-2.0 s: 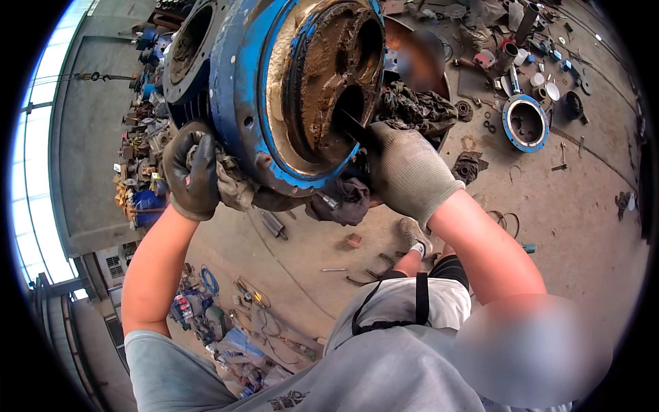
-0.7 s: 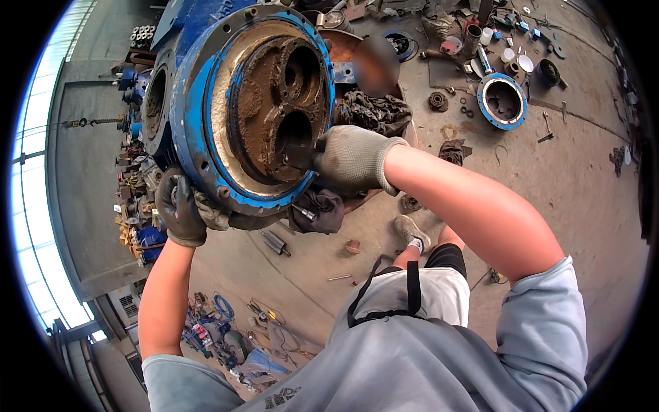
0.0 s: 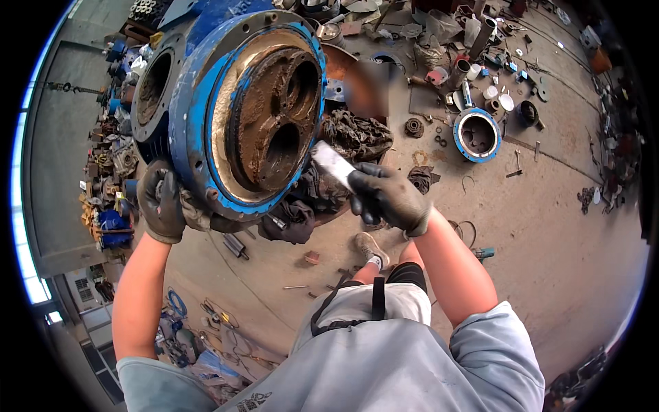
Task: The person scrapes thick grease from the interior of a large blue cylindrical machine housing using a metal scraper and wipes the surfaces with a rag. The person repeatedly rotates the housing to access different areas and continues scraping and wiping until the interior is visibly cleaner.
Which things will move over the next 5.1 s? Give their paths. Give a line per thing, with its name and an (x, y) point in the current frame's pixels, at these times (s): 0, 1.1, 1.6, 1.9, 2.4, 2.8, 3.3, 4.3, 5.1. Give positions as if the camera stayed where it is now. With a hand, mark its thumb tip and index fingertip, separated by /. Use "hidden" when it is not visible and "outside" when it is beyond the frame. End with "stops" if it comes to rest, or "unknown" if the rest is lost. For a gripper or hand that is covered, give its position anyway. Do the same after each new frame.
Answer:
flat metal scraper: (340, 168) (350, 172) (375, 178) (337, 178) (285, 155) (282, 173) (283, 168) (305, 162) (302, 160)
stained grey-beige rag: (193, 210) (197, 205) (196, 205) (187, 215) (177, 229) (171, 237) hidden hidden hidden
left hand: (167, 173)/(173, 180) (176, 168)/(180, 179) (173, 168)/(177, 181) (163, 171)/(170, 179) (156, 195)/(148, 166) (178, 226)/(156, 183) (185, 217)/(167, 171) (180, 217)/(150, 173) (176, 217)/(143, 180)
right hand: (353, 174)/(343, 185) (373, 193)/(363, 173) (387, 193)/(381, 189) (356, 192)/(346, 178) (308, 187)/(300, 165) (300, 184)/(290, 169) (292, 178)/(284, 167) (313, 160)/(303, 174) (325, 181)/(311, 155)

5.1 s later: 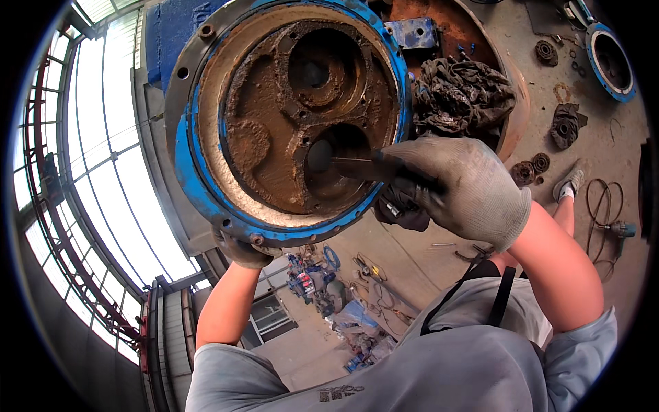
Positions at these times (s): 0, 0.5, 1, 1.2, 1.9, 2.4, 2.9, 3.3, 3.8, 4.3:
flat metal scraper: (369, 168) (364, 187) (341, 200) (337, 189) (374, 144) (498, 183) (456, 133) (489, 161) (490, 142) (510, 163)
left hand: (269, 229)/(225, 209) (269, 224)/(235, 201) (268, 217)/(242, 193) (262, 218)/(240, 195) (238, 198)/(253, 202) (244, 200)/(248, 198) (243, 201)/(234, 195) (248, 197)/(241, 191) (255, 196)/(237, 190) (258, 196)/(242, 191)
right hand: (409, 189)/(381, 157) (389, 207)/(372, 182) (348, 217)/(343, 183) (332, 190)/(326, 194) (379, 149)/(376, 136) (508, 202)/(511, 178) (486, 156)/(471, 141) (506, 176)/(490, 163) (508, 158)/(506, 152) (519, 172)/(513, 164)

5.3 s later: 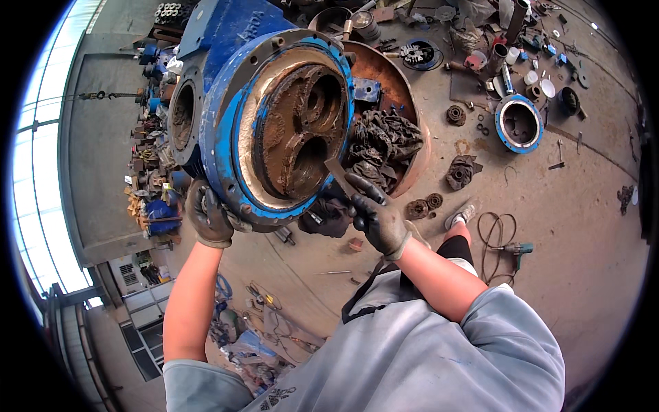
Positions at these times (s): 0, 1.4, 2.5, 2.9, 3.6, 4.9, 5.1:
flat metal scraper: (344, 179) (346, 134) (354, 93) (340, 82) (338, 77) (324, 115) (347, 119)
stained grey-beige rag: (236, 220) (220, 223) (226, 231) hidden hidden hidden (240, 224)
left hand: (207, 189)/(217, 184) (208, 199)/(200, 180) (227, 214)/(195, 189) (210, 212)/(195, 194) (203, 200)/(209, 184) (214, 196)/(221, 192) (210, 197)/(217, 181)
right hand: (356, 197)/(349, 178) (350, 141)/(347, 128) (364, 109)/(357, 92) (362, 104)/(351, 84) (370, 89)/(345, 72) (355, 90)/(328, 109) (388, 111)/(356, 115)

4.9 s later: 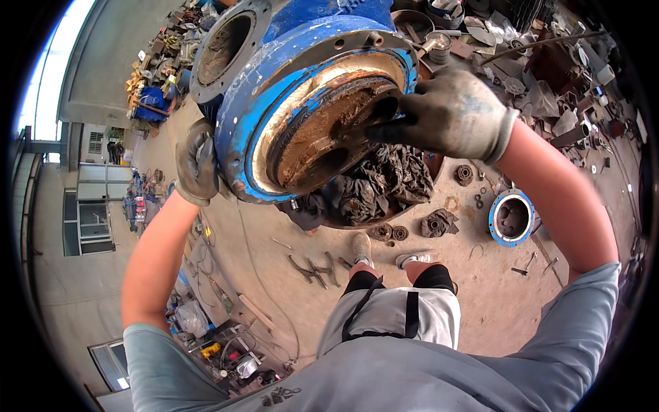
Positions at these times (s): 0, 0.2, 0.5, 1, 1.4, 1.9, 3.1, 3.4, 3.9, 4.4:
flat metal scraper: (369, 134) (385, 148) (374, 185) (356, 165) (366, 163) (356, 151) (355, 155) (352, 150) (348, 142) (384, 145)
stained grey-beige rag: hidden (223, 179) (216, 178) (207, 176) (206, 177) (214, 181) (221, 174) (219, 176) (216, 174) (222, 171)
left hand: (211, 139)/(220, 136) (206, 137)/(221, 122) (202, 143)/(209, 117) (217, 155)/(197, 114) (214, 150)/(196, 114) (216, 151)/(208, 123) (204, 126)/(222, 119) (199, 127)/(218, 122) (211, 141)/(217, 120) (201, 126)/(221, 119)
right hand: (412, 129)/(377, 133) (425, 164)/(397, 152) (374, 206)/(386, 179) (358, 189)/(370, 160) (366, 184)/(375, 155) (362, 181)/(371, 150) (356, 181)/(367, 152) (353, 178)/(366, 148) (345, 175)/(361, 143) (379, 173)/(398, 148)

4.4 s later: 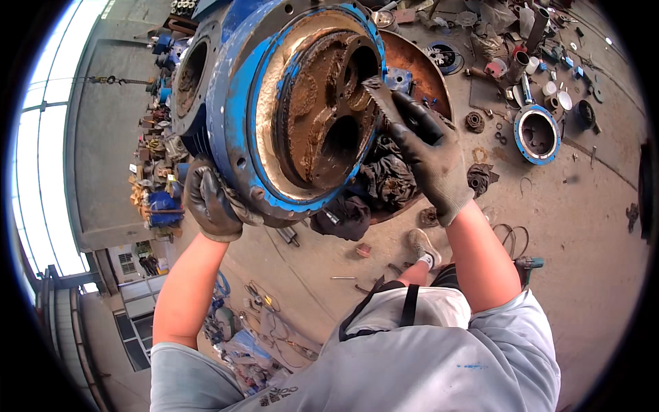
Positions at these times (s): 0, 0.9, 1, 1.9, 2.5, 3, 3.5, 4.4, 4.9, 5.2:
flat metal scraper: (385, 103) (420, 180) (421, 180) (457, 163) (444, 294) (417, 274) (605, 241) (491, 239) (482, 229) (487, 223)
stained grey-beige rag: (242, 210) (256, 207) (257, 208) (262, 205) (312, 257) (385, 313) (497, 159) (509, 161) (488, 177) (507, 182)
left hand: (202, 173)/(220, 159) (218, 164)/(229, 167) (218, 164)/(229, 168) (233, 158)/(231, 156) (245, 240)/(273, 224) (283, 270)/(372, 293) (392, 97)/(443, 129) (490, 173)/(470, 154) (470, 171)/(471, 147) (490, 157)/(470, 150)
right hand: (395, 129)/(400, 102) (429, 220)/(430, 184) (431, 219)/(432, 185) (471, 193)/(470, 169) (425, 347)/(419, 262) (369, 323)/(392, 288) (585, 284)/(551, 284) (530, 216)/(526, 137) (496, 194)/(502, 184) (533, 213)/(535, 206)

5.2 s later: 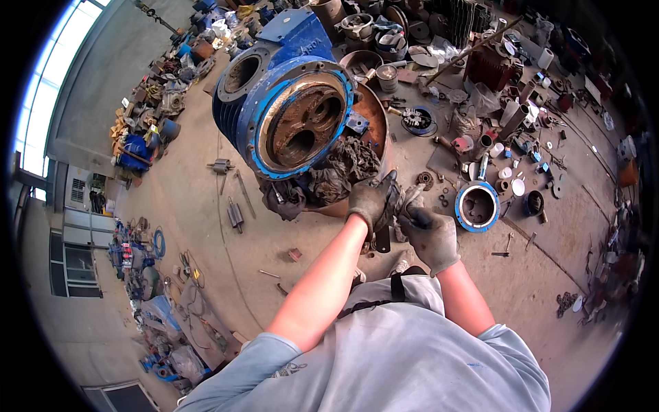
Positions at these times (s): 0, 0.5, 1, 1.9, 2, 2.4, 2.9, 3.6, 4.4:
flat metal scraper: (383, 233) (374, 221) (340, 233) (368, 213) (365, 210) (306, 199) (296, 202) (331, 165) (339, 115)
stained grey-beige rag: (398, 203) (393, 191) (330, 207) (240, 127) (250, 120) (246, 121) (241, 116) (241, 120) (235, 121)
left hand: (396, 187)/(387, 181) (366, 174)/(365, 157) (284, 179)/(297, 172) (244, 93)/(240, 91) (252, 93)/(251, 90) (244, 94)/(247, 88) (242, 86)/(244, 78) (238, 90)/(243, 85) (230, 95)/(234, 87)
right hand: (404, 219)/(409, 218) (442, 237)/(440, 235) (346, 251)/(348, 240) (376, 226)/(369, 229) (372, 225)/(365, 223) (311, 214)/(311, 208) (295, 217)/(298, 212) (330, 179)/(344, 163) (342, 135)/(344, 124)

